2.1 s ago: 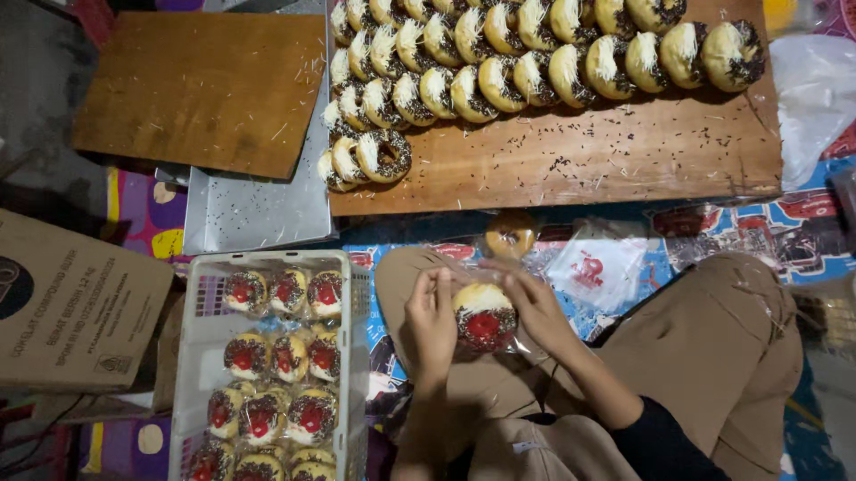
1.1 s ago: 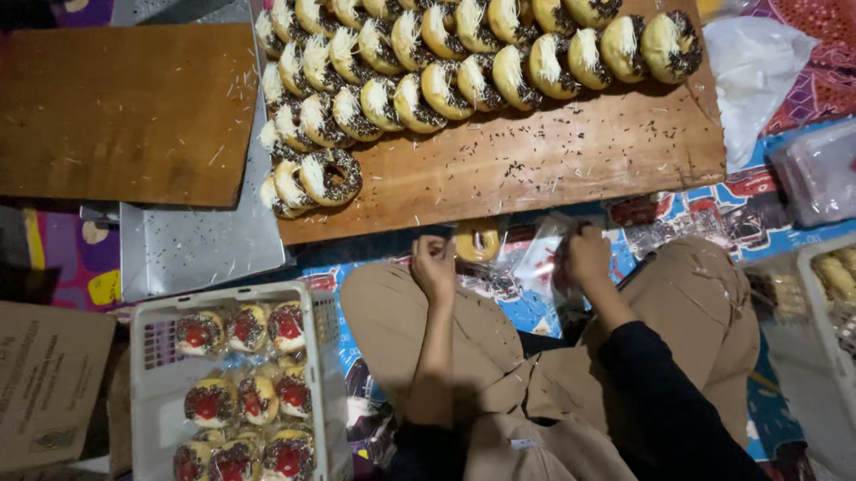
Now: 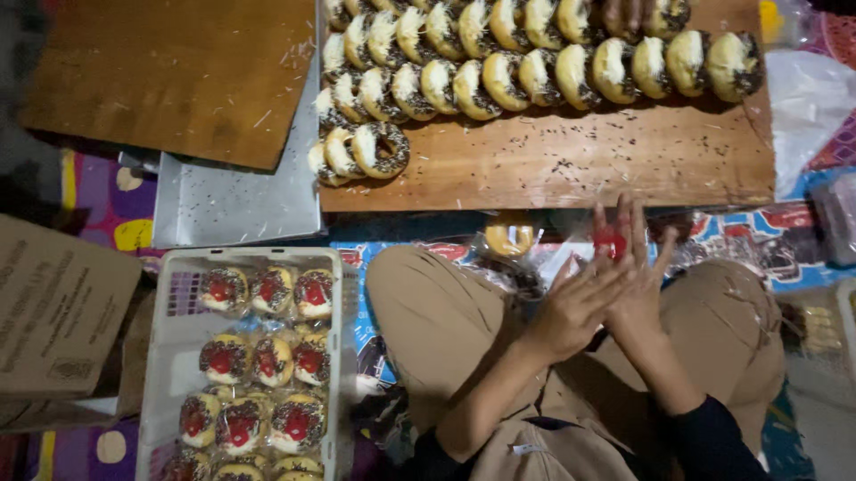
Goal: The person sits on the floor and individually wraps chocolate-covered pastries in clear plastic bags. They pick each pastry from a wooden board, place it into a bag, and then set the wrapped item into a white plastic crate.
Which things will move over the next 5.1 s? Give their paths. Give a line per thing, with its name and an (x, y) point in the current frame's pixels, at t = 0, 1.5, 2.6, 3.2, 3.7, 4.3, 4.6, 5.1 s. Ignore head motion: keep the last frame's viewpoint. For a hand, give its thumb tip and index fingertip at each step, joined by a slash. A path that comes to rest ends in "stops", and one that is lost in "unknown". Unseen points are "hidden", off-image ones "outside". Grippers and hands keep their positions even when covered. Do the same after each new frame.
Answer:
chocolate and cheese donut: (381, 150) (476, 243) (465, 259) (535, 345) (545, 345) (534, 272) (536, 322) (494, 341)
clear plastic bag with red logo: (609, 244) (406, 246) (453, 267) (551, 361) (562, 355) (562, 282) (567, 342) (518, 346)
left hand: (616, 308)/(628, 279) (375, 240)/(399, 230) (441, 265)/(463, 204) (526, 306)/(525, 285) (505, 312)/(497, 315) (541, 327)/(517, 282) (497, 285)/(513, 283) (450, 288)/(451, 293)
right hand: (584, 257)/(600, 210) (476, 271)/(534, 187) (471, 294)/(481, 208) (518, 290)/(522, 269) (545, 319)/(533, 298) (523, 306)/(558, 246) (535, 316)/(546, 258) (519, 275)/(514, 274)

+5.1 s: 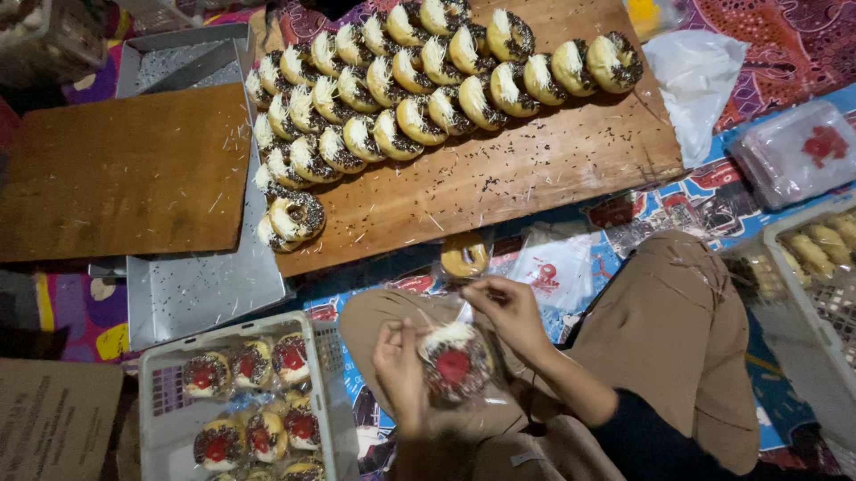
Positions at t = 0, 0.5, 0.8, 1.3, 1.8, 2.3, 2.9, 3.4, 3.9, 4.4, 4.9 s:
wrapped chocolate and cheese donut: (464, 257) (464, 257) (464, 257) (464, 257) hidden hidden (786, 399) outside hidden hidden hidden
chocolate and cheese donut: (455, 361) (398, 381) (423, 379) (395, 353) (466, 254) (483, 273) (703, 414) outside hidden hidden hidden
stack of wrapped donuts: hidden hidden hidden hidden hidden (485, 268) (716, 366) outside outside (852, 317) (852, 317)
clear plastic bag with red logo: (455, 361) (398, 385) (420, 379) (395, 353) (466, 254) (483, 273) hidden hidden hidden hidden hidden
left hand: (408, 320)/(411, 325) (347, 349)/(348, 347) (370, 361)/(371, 357) (374, 377)/(371, 379) (443, 255)/(426, 247) (475, 257)/(475, 254) (680, 442)/(703, 313) (839, 340)/(769, 252) (448, 286)/(449, 261) (378, 316)/(408, 286) (403, 300)/(421, 278)
right hand: (465, 293)/(462, 292) (396, 335)/(406, 340) (408, 311)/(410, 326) (421, 343)/(429, 354) (470, 247)/(499, 231) (483, 272)/(497, 250) (694, 418)/(803, 353) outside outside (567, 241)/(570, 242) (563, 242)/(566, 237)

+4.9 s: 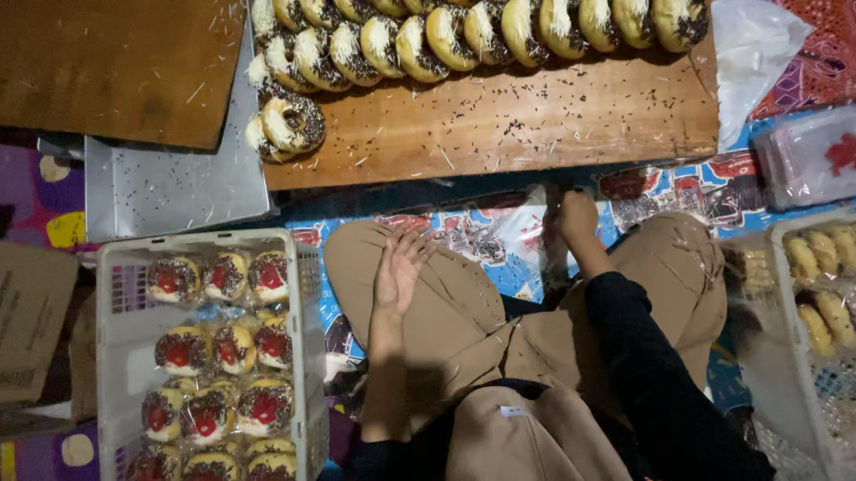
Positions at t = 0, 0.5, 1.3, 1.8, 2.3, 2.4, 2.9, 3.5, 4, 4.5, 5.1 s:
chocolate and cheese donut: (290, 124) (290, 124) (290, 124) (290, 124) (290, 124) (290, 124) (290, 124) (450, 118) (483, 168) (458, 215) (528, 273)
clear plastic bag with red logo: (532, 234) (532, 234) (537, 234) (542, 232) (581, 229) (581, 201) (271, 252) (353, 227) (389, 220) (440, 197) (527, 269)
left hand: (389, 241)/(411, 222) (511, 245)/(503, 219) (524, 252)/(512, 228) (536, 255)/(514, 229) (577, 242)/(581, 220) (593, 261)/(608, 229) (254, 247)/(255, 233) (322, 221)/(327, 211) (349, 211)/(373, 201) (425, 210)/(429, 174) (469, 224)/(453, 198)
right hand: (560, 208)/(565, 203) (542, 219)/(563, 202) (549, 213)/(558, 203) (548, 216)/(558, 207) (569, 250)/(558, 234) (560, 240)/(554, 215) (313, 154)/(340, 147) (471, 148)/(472, 58) (459, 201)/(521, 109) (462, 262)/(518, 166) (531, 266)/(523, 252)

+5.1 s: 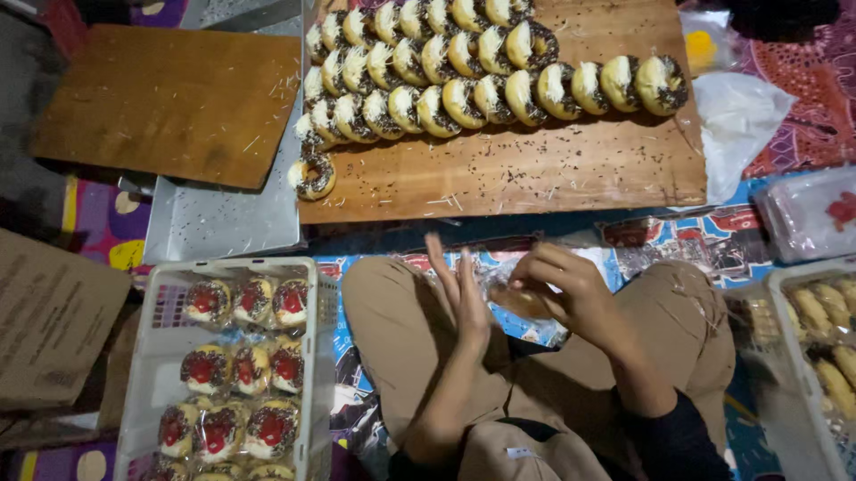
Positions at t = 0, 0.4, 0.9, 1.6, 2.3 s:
chocolate and cheese donut: (524, 299) (545, 347) (472, 304) (464, 324) (421, 302)
clear plastic bag with red logo: (524, 297) (547, 339) (473, 304) (465, 325) (421, 301)
left hand: (472, 253)/(459, 232) (531, 306)/(533, 307) (458, 291)/(470, 276) (430, 284)/(444, 287) (392, 306)/(385, 313)
right hand: (524, 288)/(516, 274) (534, 300)/(520, 276) (673, 251)/(679, 246) (473, 317)/(468, 280) (496, 311)/(507, 293)

